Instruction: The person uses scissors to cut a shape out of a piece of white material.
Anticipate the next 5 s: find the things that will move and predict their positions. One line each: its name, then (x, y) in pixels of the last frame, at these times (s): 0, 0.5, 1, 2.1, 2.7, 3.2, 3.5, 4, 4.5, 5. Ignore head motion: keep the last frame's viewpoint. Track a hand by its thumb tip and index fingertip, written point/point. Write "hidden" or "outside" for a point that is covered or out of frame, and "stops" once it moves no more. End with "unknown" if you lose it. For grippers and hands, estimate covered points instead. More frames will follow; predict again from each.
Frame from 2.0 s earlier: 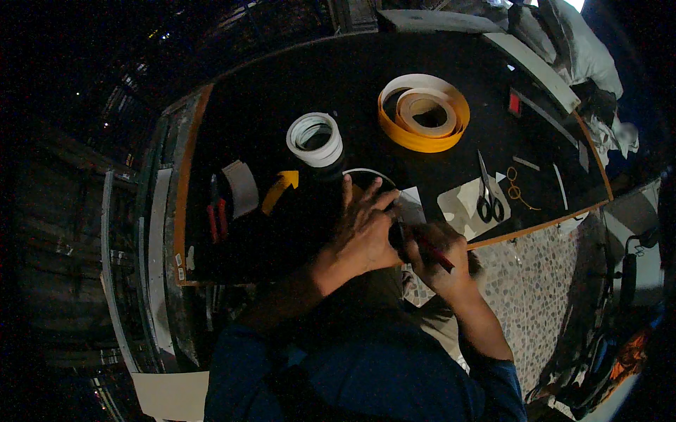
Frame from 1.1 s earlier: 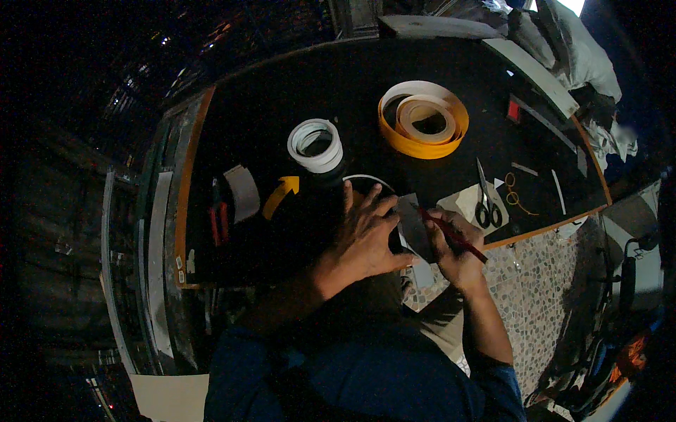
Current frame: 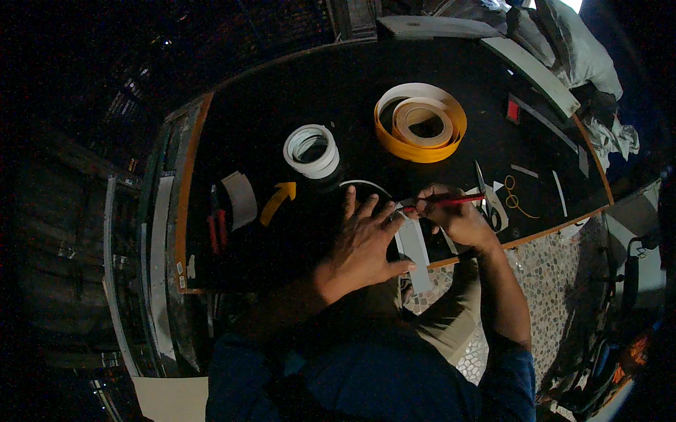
red pencil: (446, 203) (434, 187) (420, 179) (421, 159) (402, 263) (416, 247) (432, 253) (462, 273) (493, 244) (461, 231)
grey arrow-shaped template: (414, 245) (414, 245) (414, 245) (414, 245) (414, 245) (414, 245) (405, 255) (409, 265) (448, 212) (445, 217)
white rectangular sheet: (409, 234) (409, 234) (409, 234) (409, 234) (409, 234) (409, 234) (405, 238) (407, 234) (389, 217) (408, 210)
left hand: (411, 264)/(398, 216) (413, 265)/(401, 216) (413, 264)/(402, 213) (411, 265)/(398, 223) (390, 260)/(386, 220) (384, 248)/(381, 217) (384, 261)/(386, 231) (392, 255)/(395, 254) (390, 231)/(388, 207) (401, 230)/(360, 162)
right hand: (421, 210)/(419, 201) (415, 209)/(410, 199) (410, 210)/(400, 204) (409, 184)/(405, 181) (397, 280)/(422, 258) (401, 262)/(416, 243) (401, 265)/(411, 255) (417, 282)/(424, 261) (459, 233)/(459, 220) (442, 238)/(446, 221)

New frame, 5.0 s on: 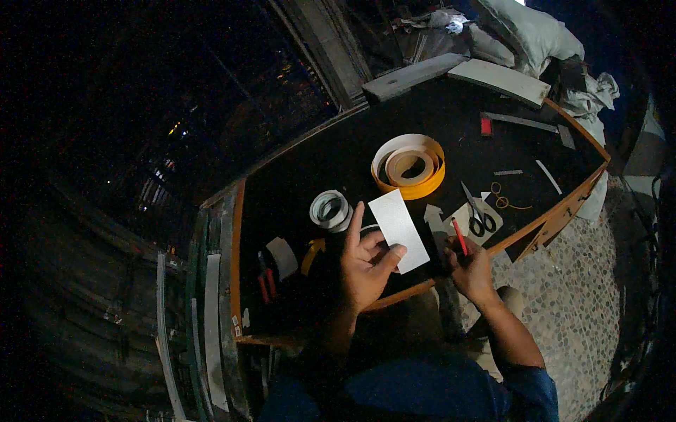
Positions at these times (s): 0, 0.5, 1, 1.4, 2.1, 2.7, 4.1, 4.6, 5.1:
red pencil: (463, 243) (457, 242) (454, 251) (457, 252) (469, 255) (467, 251) (491, 260) (467, 287) (494, 281)
grey arrow-shaped template: (438, 232) (436, 227) (438, 225) (431, 230) (440, 249) (432, 232) (444, 240) (423, 265) (447, 244)
white rectangular sheet: (399, 230) (403, 246) (402, 252) (402, 255) (392, 260) (397, 261) (412, 256) (410, 255) (416, 257)
left hand: (400, 247)/(361, 207) (405, 267)/(383, 229) (404, 273)/(378, 230) (404, 277)/(377, 234) (394, 274)/(372, 239) (399, 279)/(372, 238) (415, 271)/(398, 241) (411, 276)/(400, 250) (409, 277)/(399, 251)
right hand: (447, 253)/(448, 238) (456, 253)/(456, 237) (457, 261)/(456, 244) (461, 264)/(460, 248) (455, 269)/(455, 257) (455, 261)/(453, 255) (462, 267)/(463, 259) (445, 296)/(441, 283) (467, 283)/(465, 274)

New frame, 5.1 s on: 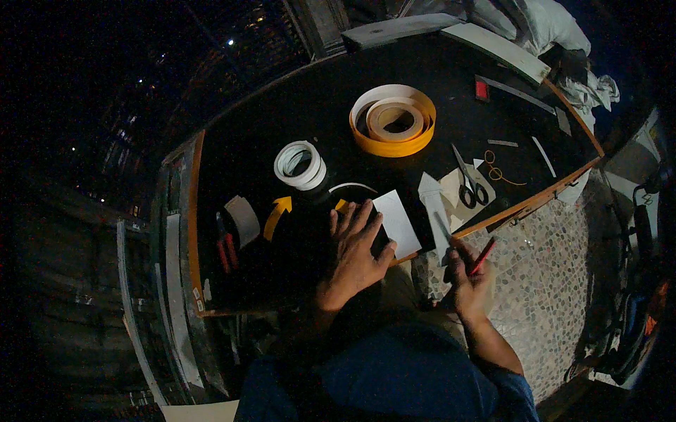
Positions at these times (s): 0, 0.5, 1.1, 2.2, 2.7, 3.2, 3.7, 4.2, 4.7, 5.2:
red pencil: (482, 258) (451, 268) (427, 278) (417, 263) (413, 262) (449, 195) (437, 190) stops
grey arrow-shaped template: (436, 214) (407, 240) (407, 234) (406, 221) (404, 220) (406, 227) (407, 227) (406, 225) (404, 223) (412, 222)
white rectangular sheet: (397, 224) (400, 224) (401, 221) (391, 191) (395, 195) (395, 211) stops
left hand: (388, 245)/(378, 215) (393, 246)/(378, 204) (396, 248)/(387, 198) (400, 238)/(380, 183) (398, 239)/(389, 203) (396, 237)/(388, 204) (395, 237)/(388, 204) (396, 236)/(388, 203) (395, 237)/(387, 204) (413, 238)/(414, 209)
right hand: (452, 257)/(450, 246) (431, 276)/(427, 259) (406, 286)/(419, 257) (419, 279)/(419, 242) (415, 279)/(416, 240) (457, 220)/(462, 202) (439, 243)/(438, 234) (424, 248)/(423, 248) (424, 241)/(421, 245) (429, 239)/(428, 238)

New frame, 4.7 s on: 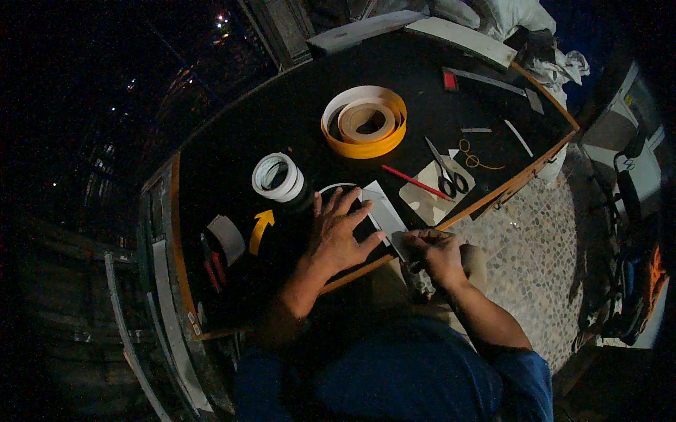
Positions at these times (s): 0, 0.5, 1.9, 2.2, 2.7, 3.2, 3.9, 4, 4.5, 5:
grey arrow-shaped template: (387, 222) (395, 219) (398, 211) (426, 222) (416, 227) stops
black-handled scissors: (447, 174) (447, 174) (465, 202) (448, 245) (443, 253) stops
left hand: (380, 236)/(367, 204) (397, 235)/(395, 207) (393, 210)/(395, 215) (425, 218)/(415, 218) (413, 225)/(406, 227) (411, 231)/(406, 230) (412, 230)/(407, 229) (412, 229)/(407, 229) (410, 227)/(406, 226) (410, 224)/(406, 224)
right hand: (409, 236)/(407, 241) (414, 233)/(412, 233) (469, 233)/(460, 213) (444, 273)/(430, 245) (447, 288)/(432, 252) (451, 286)/(427, 250) (449, 288)/(427, 250) (449, 288)/(428, 250) (447, 286)/(432, 254) (447, 281)/(431, 248)

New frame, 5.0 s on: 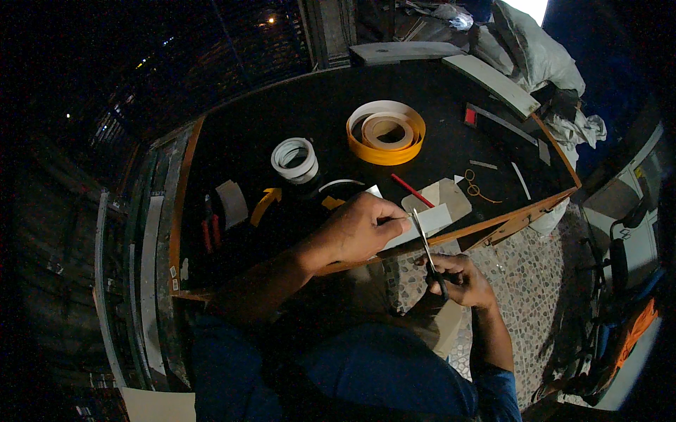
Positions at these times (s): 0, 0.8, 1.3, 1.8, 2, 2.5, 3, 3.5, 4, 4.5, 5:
grey arrow-shaped template: (409, 230) (405, 229) (391, 234) (372, 218) (362, 221) (375, 218) (381, 216) (379, 215) (389, 217) (379, 224) (378, 223)
black-handled scissors: (429, 256) (427, 253) (445, 223) (457, 193) (453, 192) stops
left hand: (408, 225)/(404, 226) (406, 223)/(402, 223) (400, 226)/(399, 221) (361, 230)/(375, 222) (350, 235)/(365, 228) (364, 243)/(379, 238) (377, 234)/(391, 225) (382, 238)/(388, 226) (380, 230)/(360, 197) (376, 243)/(357, 188) (376, 246)/(357, 188)
right hand: (429, 290)/(420, 256) (429, 285)/(421, 257) (441, 255)/(438, 232) (468, 212)/(472, 195) (468, 202)/(470, 193) (460, 194)/(456, 189) (450, 216)/(449, 203) (398, 252)/(393, 232) (413, 244)/(412, 231) (404, 257)/(393, 241) (408, 257)/(396, 246)

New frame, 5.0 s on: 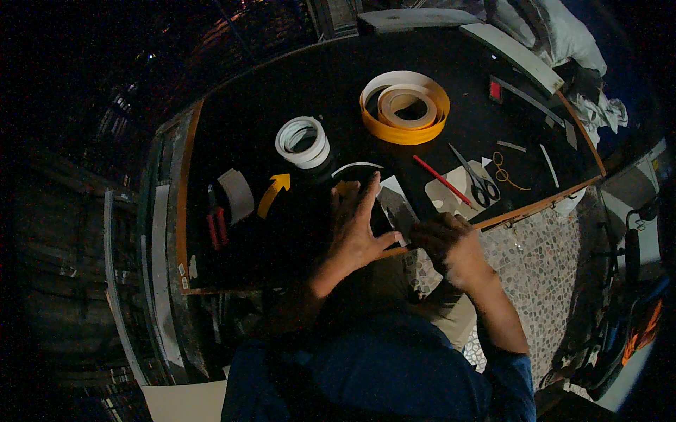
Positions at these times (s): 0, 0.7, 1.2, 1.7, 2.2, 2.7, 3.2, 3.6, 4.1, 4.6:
grey arrow-shaped template: (398, 211) (398, 207) (396, 208) (400, 212) (399, 215) (413, 208) (414, 198) (417, 203) (417, 204) (405, 206)
white rectangular sheet: (396, 205) (398, 203) (396, 202) (397, 202) (399, 202) (400, 203) (398, 190) (397, 192) (394, 193) (399, 199)
left hand: (396, 236)/(375, 173) (395, 240)/(381, 189) stops
right hand: (430, 248)/(418, 236) (412, 257)/(409, 231) (411, 260)/(411, 233) (414, 260)/(413, 240) (417, 261)/(414, 245) (438, 240)/(440, 229) (442, 231)/(435, 230) (435, 244)/(430, 240) (433, 250)/(429, 239) (429, 246)/(428, 223)

